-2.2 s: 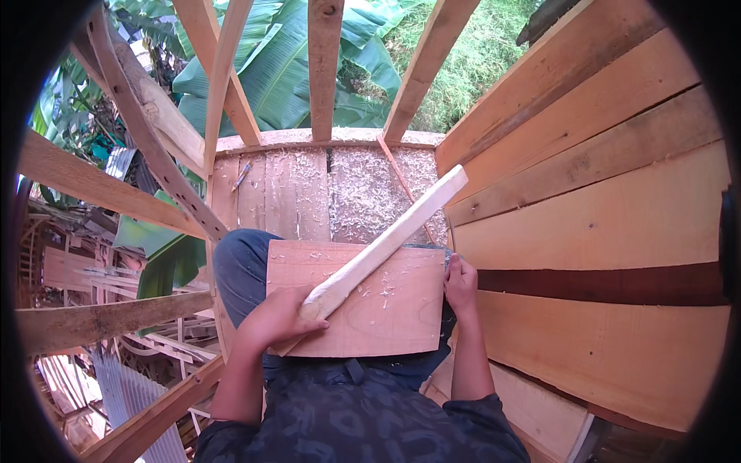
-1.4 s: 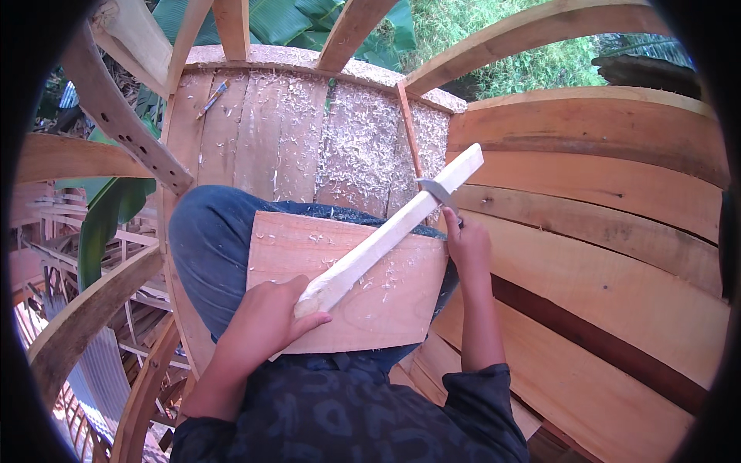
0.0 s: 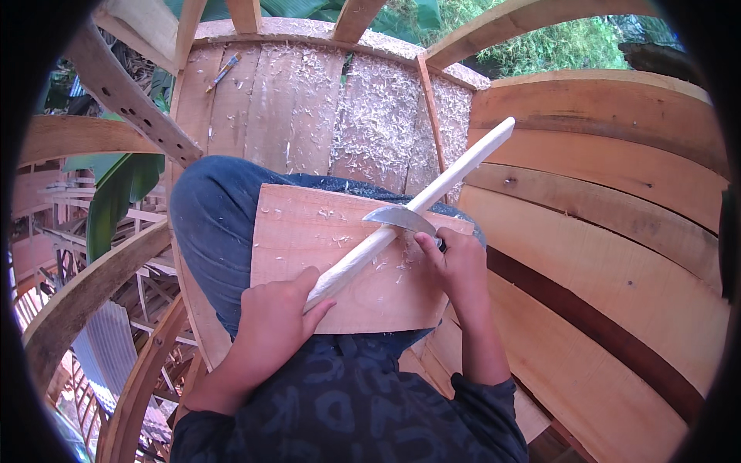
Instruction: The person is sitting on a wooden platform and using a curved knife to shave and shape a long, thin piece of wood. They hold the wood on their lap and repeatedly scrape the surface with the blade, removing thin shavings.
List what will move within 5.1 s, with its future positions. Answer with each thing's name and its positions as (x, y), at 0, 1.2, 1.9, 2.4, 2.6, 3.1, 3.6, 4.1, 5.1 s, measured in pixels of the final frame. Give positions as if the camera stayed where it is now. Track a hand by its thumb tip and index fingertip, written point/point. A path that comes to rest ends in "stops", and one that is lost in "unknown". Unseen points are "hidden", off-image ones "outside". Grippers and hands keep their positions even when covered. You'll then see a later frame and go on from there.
long pale wooden slat: (412, 210) (415, 214) (410, 221) (405, 222) (404, 224) (404, 216) (401, 209) (401, 212) (403, 205)
curved knife: (410, 221) (461, 187) (460, 200) (434, 212) (424, 220) (448, 188) (441, 181) (419, 203) (450, 185)
left hand: (329, 303)/(310, 285) (305, 312)/(315, 279) (302, 319)/(316, 282) (300, 320)/(314, 282) (305, 314)/(311, 284) stops
right hand: (413, 234)/(436, 245) (455, 209)/(467, 232) (457, 213)/(467, 228) (436, 227)/(454, 237) (421, 238)/(442, 247) (452, 203)/(464, 225) (445, 196)/(456, 219) (425, 220)/(448, 236) (451, 202)/(464, 226)

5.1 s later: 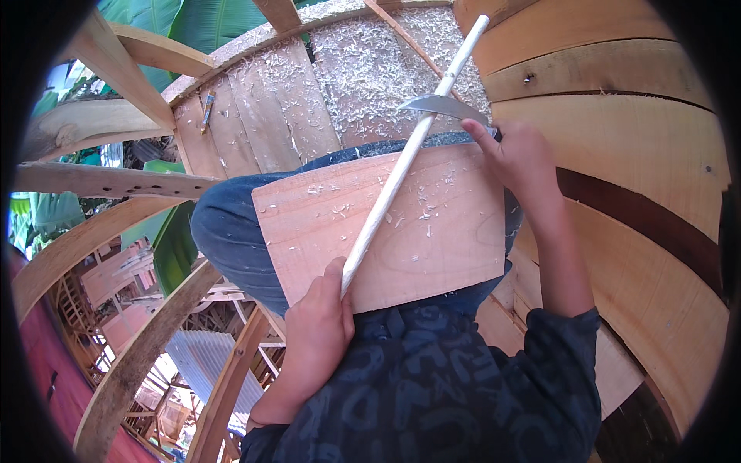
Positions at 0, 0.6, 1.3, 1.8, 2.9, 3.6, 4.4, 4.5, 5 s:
long pale wooden slat: (410, 150) (407, 150) (403, 147) (411, 167) (410, 191) (407, 196) stops
curved knife: (456, 109) (452, 95) (448, 97) (432, 193) (475, 174) (433, 221) (490, 144) (506, 159) (482, 139)
left hand: (343, 294)/(340, 260) (343, 297)/(339, 263) (341, 292)/(337, 263) (340, 301)/(323, 270) (348, 322)/(324, 297) (347, 323)/(324, 298) (348, 334)/(335, 307) (346, 334)/(336, 306) (346, 339)/(342, 313)
right hand: (461, 127)/(496, 148) (459, 116)/(492, 138) (460, 111)/(486, 133) (444, 227)/(459, 215) (485, 204)/(501, 217) (455, 228)/(474, 234) (497, 178)/(507, 198) (509, 189)/(519, 207) (491, 176)/(506, 190)

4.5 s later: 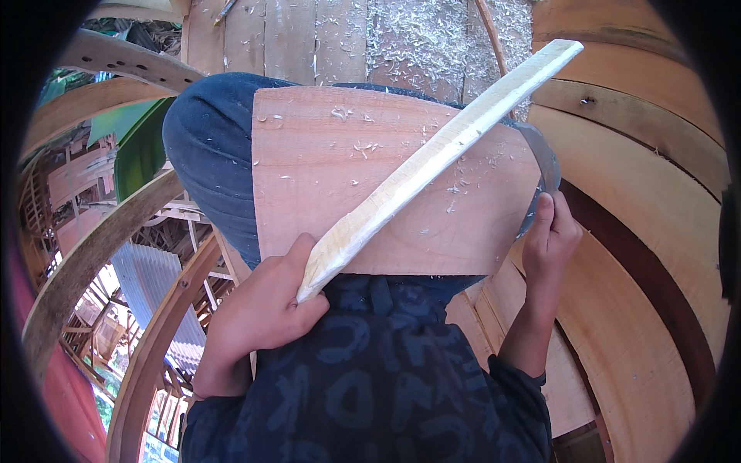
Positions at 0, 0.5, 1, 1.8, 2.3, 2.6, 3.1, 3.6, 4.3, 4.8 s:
curved knife: (546, 162) (528, 132) (474, 148) (527, 161) (414, 217) (425, 218) (509, 146) (429, 206) (455, 194) (434, 209)
left hand: (318, 296)/(312, 258) (316, 302)/(317, 269) (312, 303)/(318, 268) (306, 300)/(298, 269) (312, 299)/(300, 265) (316, 299)/(299, 262) (323, 301)/(302, 261) (322, 295)/(301, 259) stops
right hand: (540, 192)/(540, 214) (525, 172)/(531, 192) (488, 183)/(502, 197) (534, 197)/(540, 219) (444, 239)/(470, 251) (452, 239)/(476, 252) (509, 182)/(521, 205) (460, 226)/(485, 238) (476, 218)/(497, 232) (457, 231)/(482, 240)

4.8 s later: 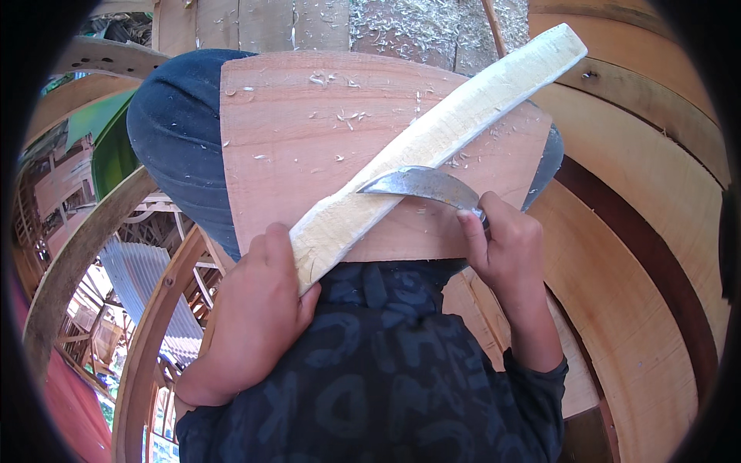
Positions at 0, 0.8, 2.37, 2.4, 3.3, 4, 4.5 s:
long pale wooden slat: (427, 142) (429, 136) (397, 134) (397, 134) (403, 125) (410, 140) (424, 137)
curved knife: (431, 185) (445, 170) (460, 122) (473, 115) (525, 68) (471, 132) (436, 180)
left hand: (309, 282)/(283, 242) (295, 288)/(278, 246) (283, 298)/(285, 260) (283, 298)/(287, 260) (293, 300)/(295, 263) (300, 296)/(282, 256) (300, 294)/(278, 252)
right hand: (456, 209)/(483, 219) (470, 192)/(497, 205) (488, 151)/(509, 171) (491, 143)/(513, 164) (533, 106)/(543, 138) (490, 161)/(523, 186) (473, 190)/(517, 212)

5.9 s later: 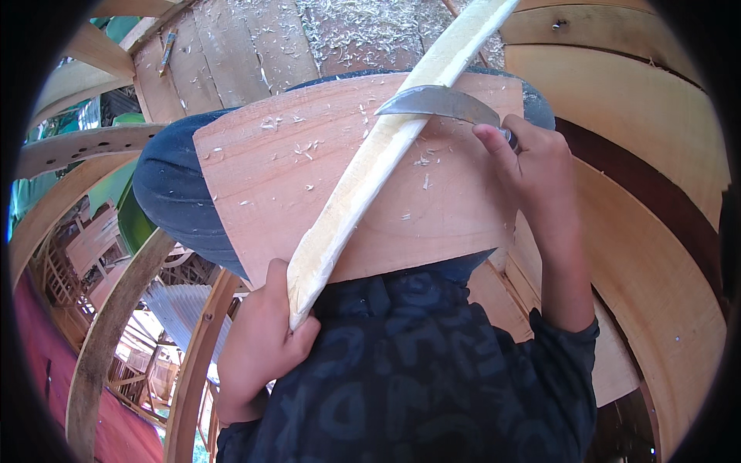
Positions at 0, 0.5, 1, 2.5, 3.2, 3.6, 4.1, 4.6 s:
long pale wooden slat: (387, 144) (390, 122) (390, 139) (404, 144) (402, 158) (400, 145) (378, 126) (362, 115)
curved knife: (450, 105) (417, 138) (457, 70) (477, 80) (441, 136) (476, 77) (370, 185) (383, 178)
left hand: (309, 317)/(291, 281) (301, 320)/(296, 285) (311, 319)/(306, 282) (312, 325)/(303, 292) (310, 322)/(293, 282) (302, 321)/(293, 288) (263, 292)/(229, 271) (271, 265)/(238, 248)
right hand: (470, 134)/(515, 154) (455, 142)/(501, 155) (462, 114)/(505, 130) (492, 116)/(535, 143) (470, 154)/(517, 172) (497, 103)/(530, 138) (402, 209)/(440, 216) (409, 208)/(439, 211)

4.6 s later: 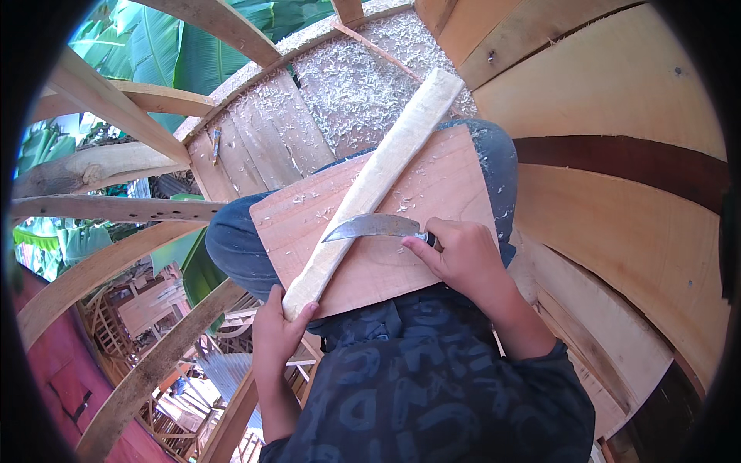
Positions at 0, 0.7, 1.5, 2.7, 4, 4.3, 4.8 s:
long pale wooden slat: (372, 184) (375, 190) (391, 195) (387, 209) (377, 210) (369, 202) (369, 205)
curved knife: (383, 226) (415, 186) (473, 131) (438, 177) (417, 172) (401, 202) (421, 128)
left hand: (313, 303)/(288, 294) (327, 313)/(311, 300) (336, 317)/(316, 309) (340, 319)/(319, 309) (332, 326)/(317, 320) stops
right hand: (403, 243)/(434, 245) (435, 184)/(475, 190) (473, 151)/(509, 167) (448, 189)/(482, 185) (426, 189)/(468, 193) (410, 217)/(453, 208) (431, 152)/(472, 160)

